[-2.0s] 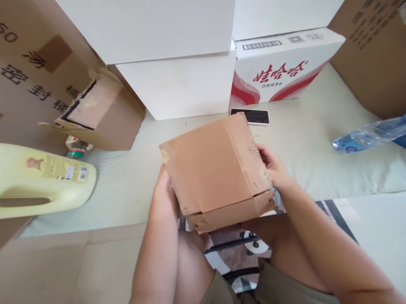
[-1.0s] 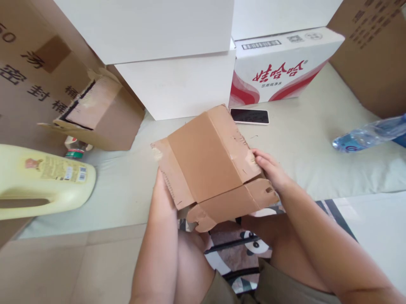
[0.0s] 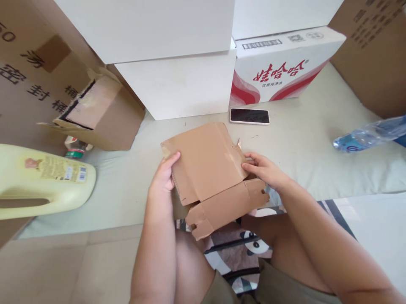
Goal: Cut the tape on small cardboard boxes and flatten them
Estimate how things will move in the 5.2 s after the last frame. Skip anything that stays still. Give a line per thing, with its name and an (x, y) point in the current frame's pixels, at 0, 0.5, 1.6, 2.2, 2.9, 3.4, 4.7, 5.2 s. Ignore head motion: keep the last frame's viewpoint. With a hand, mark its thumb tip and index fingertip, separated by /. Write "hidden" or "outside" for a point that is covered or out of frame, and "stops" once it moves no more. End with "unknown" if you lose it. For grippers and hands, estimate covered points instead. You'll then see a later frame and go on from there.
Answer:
small brown cardboard box: (213, 176) (204, 159) (213, 157) (235, 148) (255, 134) (251, 141) (219, 160) (218, 160)
left hand: (178, 148)/(182, 150) (166, 149)/(167, 146) (166, 150)/(169, 147) (167, 151)/(167, 152) stops
right hand: (239, 165)/(238, 159) (252, 159)/(251, 163) (250, 152)/(256, 159) (276, 146)/(270, 143) (287, 144)/(301, 140) (301, 146)/(304, 145) (257, 159)/(252, 153) (258, 161)/(252, 157)

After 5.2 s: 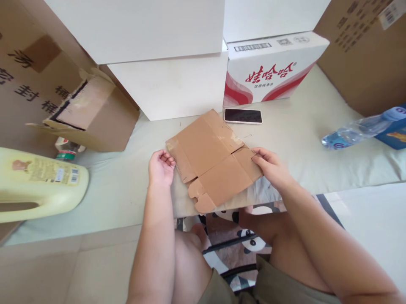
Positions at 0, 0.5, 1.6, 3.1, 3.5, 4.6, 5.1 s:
small brown cardboard box: (213, 160) (213, 159) (211, 159) (208, 171) (206, 174) stops
left hand: (164, 152)/(163, 154) (164, 152)/(163, 153) (164, 151)/(163, 153) (170, 150)/(173, 149) (188, 155)/(192, 158) (180, 154)/(183, 155) (178, 158)/(174, 151)
right hand: (251, 159)/(245, 155) (251, 159)/(245, 156) (248, 157)/(243, 155) (229, 169)/(225, 163) (230, 169)/(225, 165) (233, 165)/(229, 161) (231, 163)/(232, 162)

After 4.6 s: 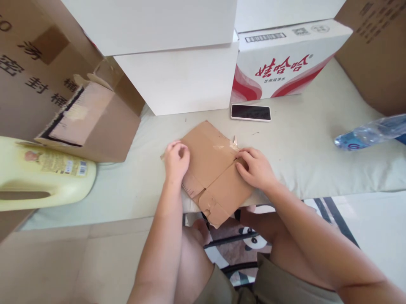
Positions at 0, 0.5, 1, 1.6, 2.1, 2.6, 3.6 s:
small brown cardboard box: (211, 171) (210, 171) (209, 162) (219, 150) (213, 152) (218, 152) (195, 144)
left hand: (185, 150)/(187, 150) (183, 154)/(179, 147) (169, 145)/(157, 143) (189, 145)/(185, 147) (176, 141)/(171, 151) (181, 144)/(178, 151) unknown
right hand: (238, 163)/(235, 159) (236, 161)/(238, 160) (251, 154)/(250, 162) (268, 150)/(261, 159) (259, 155)/(254, 163) (264, 166)/(262, 180) (250, 154)/(243, 150)

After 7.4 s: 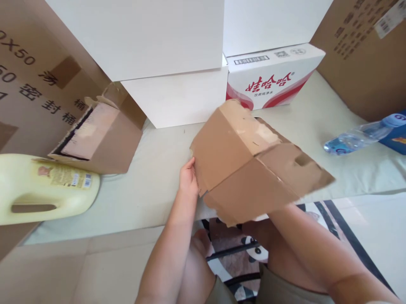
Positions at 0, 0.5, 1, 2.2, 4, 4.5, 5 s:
small brown cardboard box: (251, 167) (213, 142) (212, 136) (210, 183) (217, 173) (212, 181) (214, 167)
white utility knife: (239, 156) (239, 156) (239, 156) (245, 157) hidden (257, 153) (221, 191)
left hand: (197, 159)/(202, 153) (175, 157)/(170, 153) (232, 185)/(213, 152) (218, 228)/(216, 186) unknown

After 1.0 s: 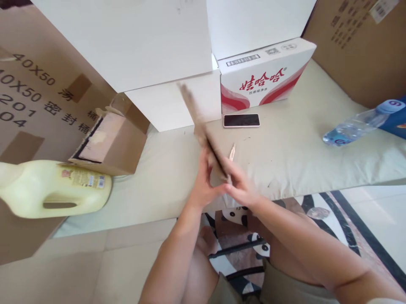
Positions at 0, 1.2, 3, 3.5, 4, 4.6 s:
small brown cardboard box: (204, 135) (208, 179) (213, 169) (209, 177) (209, 164) (209, 166)
white utility knife: (232, 153) (244, 154) hidden (253, 151) (218, 190) (199, 194)
left hand: (224, 179)/(207, 149) (217, 221)/(214, 182) unknown

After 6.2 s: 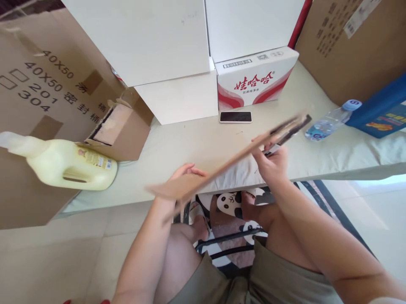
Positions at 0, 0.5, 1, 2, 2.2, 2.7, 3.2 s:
small brown cardboard box: (228, 162) (226, 150) (194, 143) (206, 159) (207, 156) (207, 156) (209, 161)
white utility knife: (274, 149) (273, 129) (248, 147) (240, 146) stops
left hand: (194, 162)/(203, 176) (208, 178)/(206, 173) (180, 158)/(180, 155) (188, 163)/(186, 158) (183, 160)/(182, 157) (183, 158)/(183, 158) (188, 164)/(181, 155)
right hand: (250, 147)/(264, 150) (254, 140)/(262, 145) (243, 152)/(244, 146) (229, 162)/(231, 155) (229, 155)/(230, 155) (232, 156)/(234, 153) (233, 162)/(237, 156)

